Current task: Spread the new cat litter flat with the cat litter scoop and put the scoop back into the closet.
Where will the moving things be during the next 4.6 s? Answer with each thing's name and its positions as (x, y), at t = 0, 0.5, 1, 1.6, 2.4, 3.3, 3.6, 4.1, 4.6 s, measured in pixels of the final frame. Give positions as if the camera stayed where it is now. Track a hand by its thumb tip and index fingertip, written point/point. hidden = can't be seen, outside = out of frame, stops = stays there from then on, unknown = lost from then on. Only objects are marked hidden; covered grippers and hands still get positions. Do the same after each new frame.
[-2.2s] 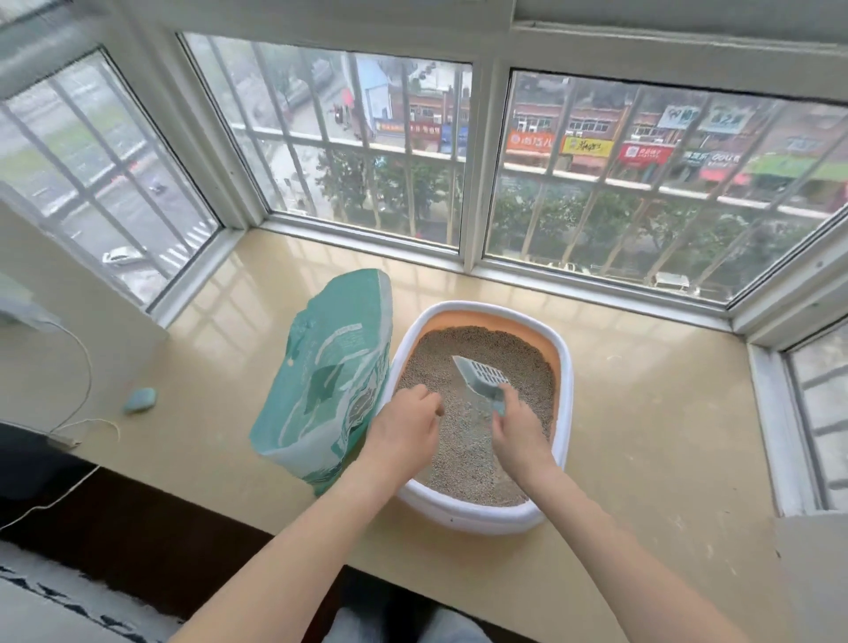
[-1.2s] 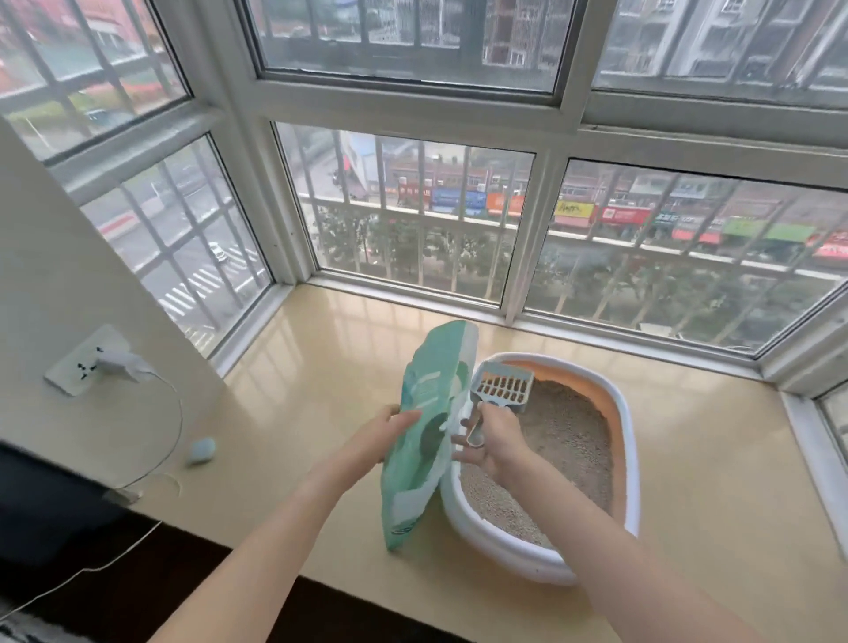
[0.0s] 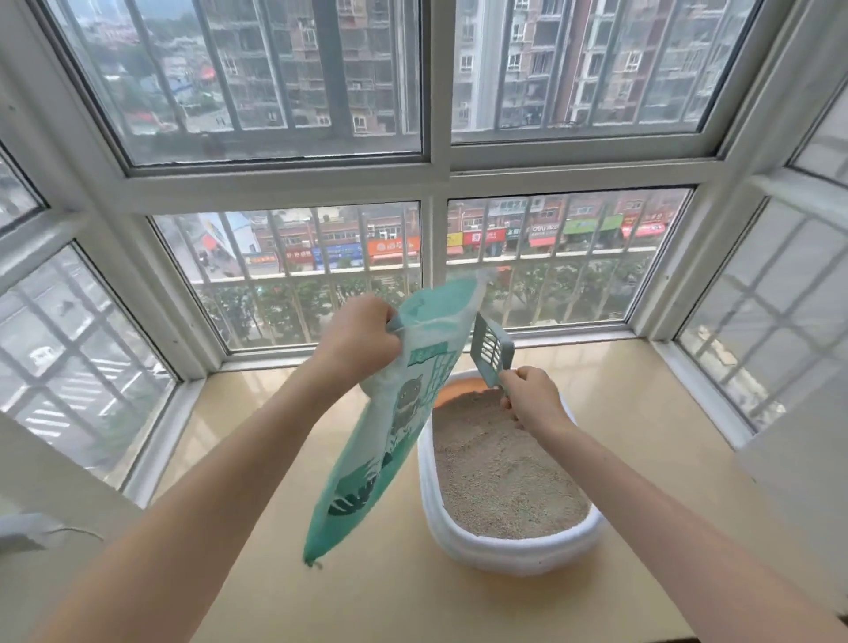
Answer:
teal and white cat litter bag: (398, 404) (556, 400) (809, 534) outside outside hidden hidden hidden hidden
gray-blue slotted litter scoop: (493, 355) (669, 376) outside outside outside hidden hidden hidden hidden
left hand: (376, 337)/(380, 335) (553, 327)/(552, 335) outside outside outside unknown
right hand: (504, 374)/(500, 390) (679, 410)/(670, 428) outside outside outside unknown

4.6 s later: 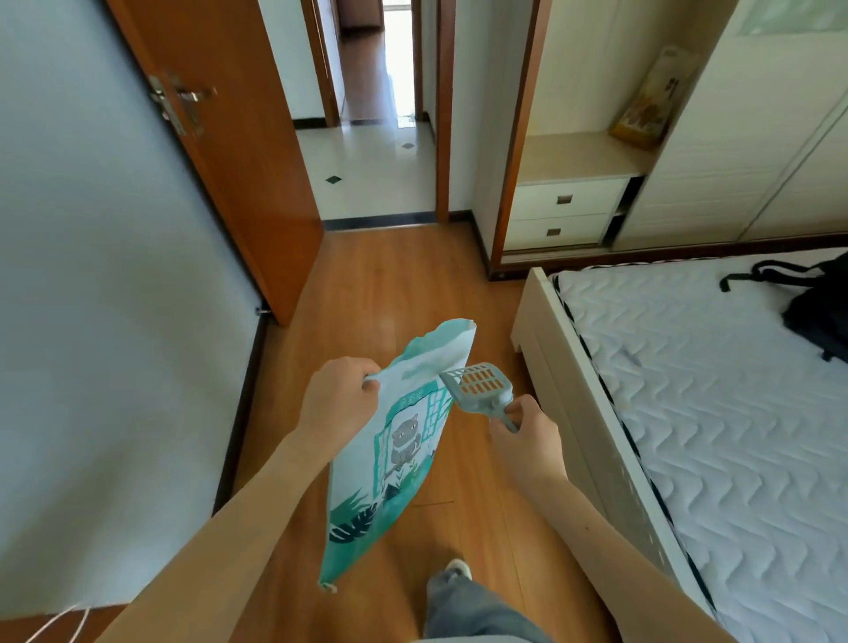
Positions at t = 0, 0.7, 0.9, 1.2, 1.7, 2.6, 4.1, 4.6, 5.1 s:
teal and white cat litter bag: (395, 444) (418, 246) (430, 204) (456, 170) (512, 133) (574, 85) (555, 70) (529, 83) (529, 85)
gray-blue slotted litter scoop: (481, 391) (472, 205) (480, 171) (504, 148) (558, 110) (607, 70) (583, 67) (566, 82) (557, 86)
left hand: (366, 377)/(368, 393) (422, 198)/(418, 208) (437, 164)/(434, 171) (468, 136)/(462, 139) (517, 100)/(515, 106) (574, 60)/(573, 66) (547, 45)/(546, 47) (514, 55)/(512, 58) (526, 61)/(527, 59)
right hand: (494, 417)/(499, 415) (479, 225)/(483, 229) (486, 191)/(489, 193) (510, 165)/(513, 166) (560, 126)/(562, 127) (606, 87)/(607, 88) (587, 76)/(587, 77) (570, 92)/(570, 92) (560, 97)/(562, 96)

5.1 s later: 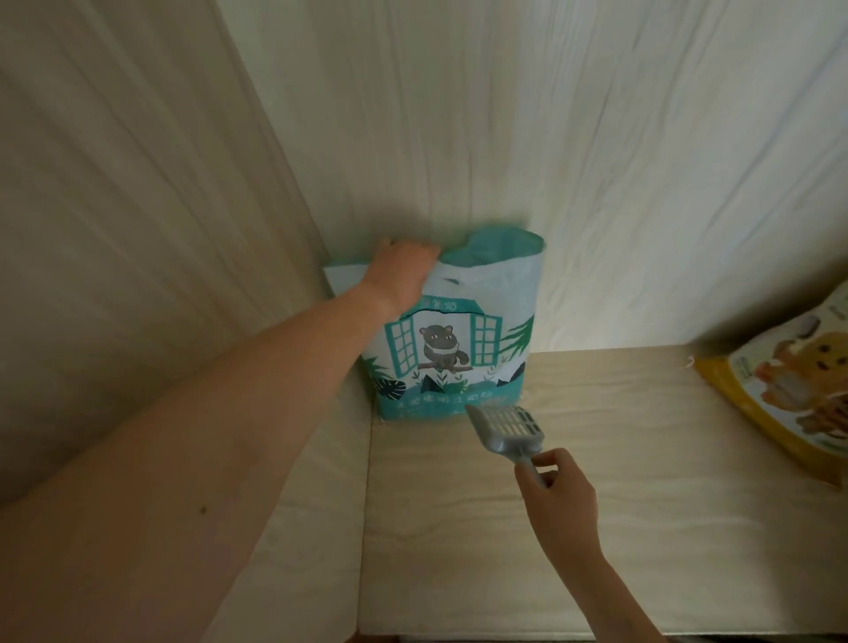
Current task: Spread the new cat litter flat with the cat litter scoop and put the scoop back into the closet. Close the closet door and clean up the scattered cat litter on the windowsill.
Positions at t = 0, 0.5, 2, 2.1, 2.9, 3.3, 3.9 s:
gray-blue slotted litter scoop: (509, 434) (502, 436) (421, 472) (423, 475) (423, 475) hidden hidden
left hand: (424, 271)/(431, 261) (435, 341)/(451, 323) (415, 503)/(416, 497) (415, 502)/(416, 497) (800, 570)/(793, 532) outside unknown
right hand: (524, 463)/(528, 470) (518, 471)/(520, 474) (427, 519)/(425, 512) (437, 520)/(437, 503) outside unknown

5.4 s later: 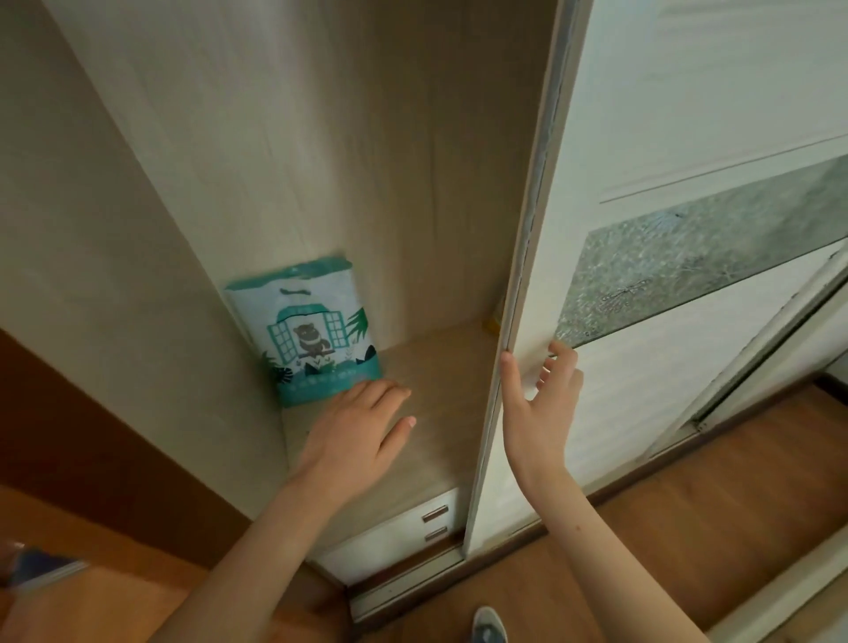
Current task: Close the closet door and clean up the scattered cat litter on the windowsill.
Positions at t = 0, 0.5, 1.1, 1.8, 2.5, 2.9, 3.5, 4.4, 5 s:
white sliding closet door: (696, 292) (539, 328) (399, 366) (338, 398) (296, 448) (296, 448) hidden hidden hidden
left hand: (413, 414)/(410, 389) (317, 503)/(317, 480) (246, 609)/(244, 586) outside outside outside unknown
right hand: (505, 355)/(539, 341) (368, 425)/(405, 395) (269, 520)/(281, 457) (206, 579)/(202, 483) outside outside unknown

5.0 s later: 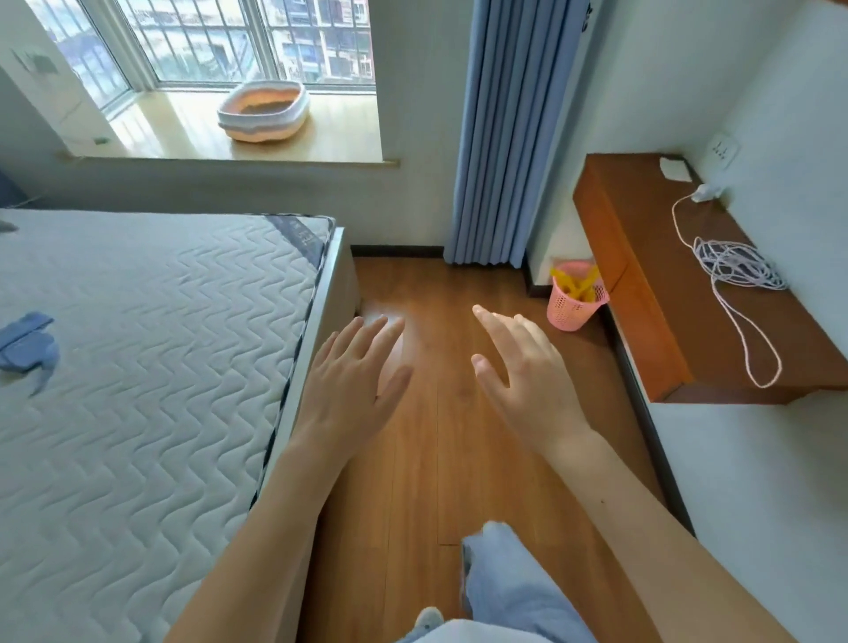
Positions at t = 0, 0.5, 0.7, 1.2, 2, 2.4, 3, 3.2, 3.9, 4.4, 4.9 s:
left hand: (407, 362)/(399, 319) (420, 174)/(409, 156) (400, 150)/(389, 136) (330, 84)/(321, 76) (313, 34)/(305, 31) (300, 29)/(290, 31) (258, 36)/(254, 38) (239, 38)/(238, 38) (248, 102)/(248, 99) (242, 117)/(239, 122) (254, 104)/(250, 109)
right hand: (479, 353)/(482, 308) (457, 168)/(456, 143) (435, 143)/(432, 124) (359, 86)/(357, 77) (330, 33)/(326, 27) (315, 27)/(311, 21) (277, 33)/(277, 33) (262, 38)/(264, 36) (249, 104)/(253, 102) (247, 115)/(255, 122) (260, 107)/(269, 111)

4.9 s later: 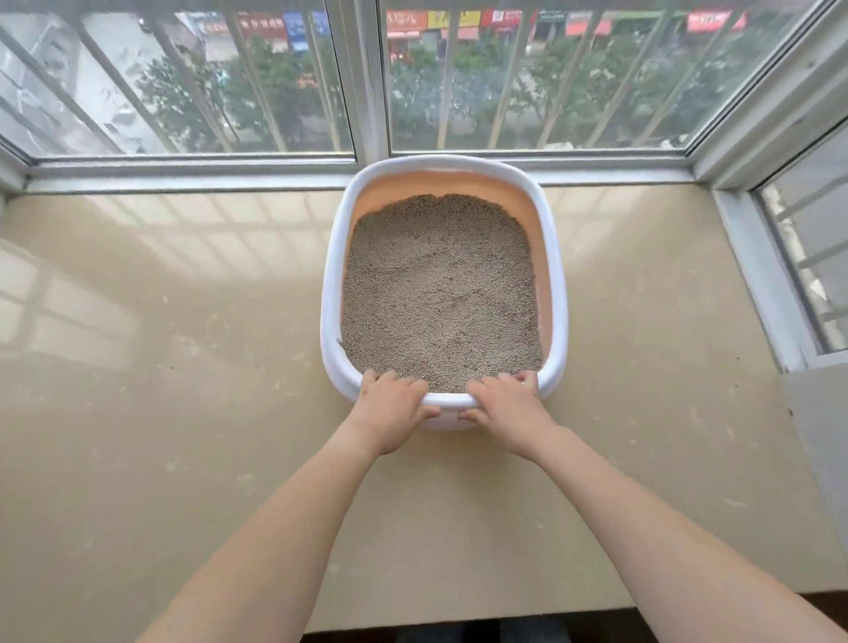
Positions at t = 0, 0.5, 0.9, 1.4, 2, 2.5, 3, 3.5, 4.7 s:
white and orange litter box: (444, 289) (446, 289) (447, 298) (449, 299) (475, 291) (486, 294) (479, 289) (499, 265) (666, 241)
left hand: (437, 402)/(413, 401) (446, 401)/(425, 402) (450, 411)/(429, 414) (473, 408)/(452, 412) (571, 352)/(546, 360) (581, 355)/(555, 325) (413, 364)/(400, 329) (475, 342)/(447, 328) (711, 309)/(683, 308)
right hand: (458, 408)/(474, 398) (464, 407)/(479, 396) (470, 416)/(485, 405) (493, 409)/(505, 395) (579, 346)/(560, 323) (589, 343)/(559, 313) (415, 372)/(428, 348) (477, 349)/(493, 333) (706, 321)/(726, 308)

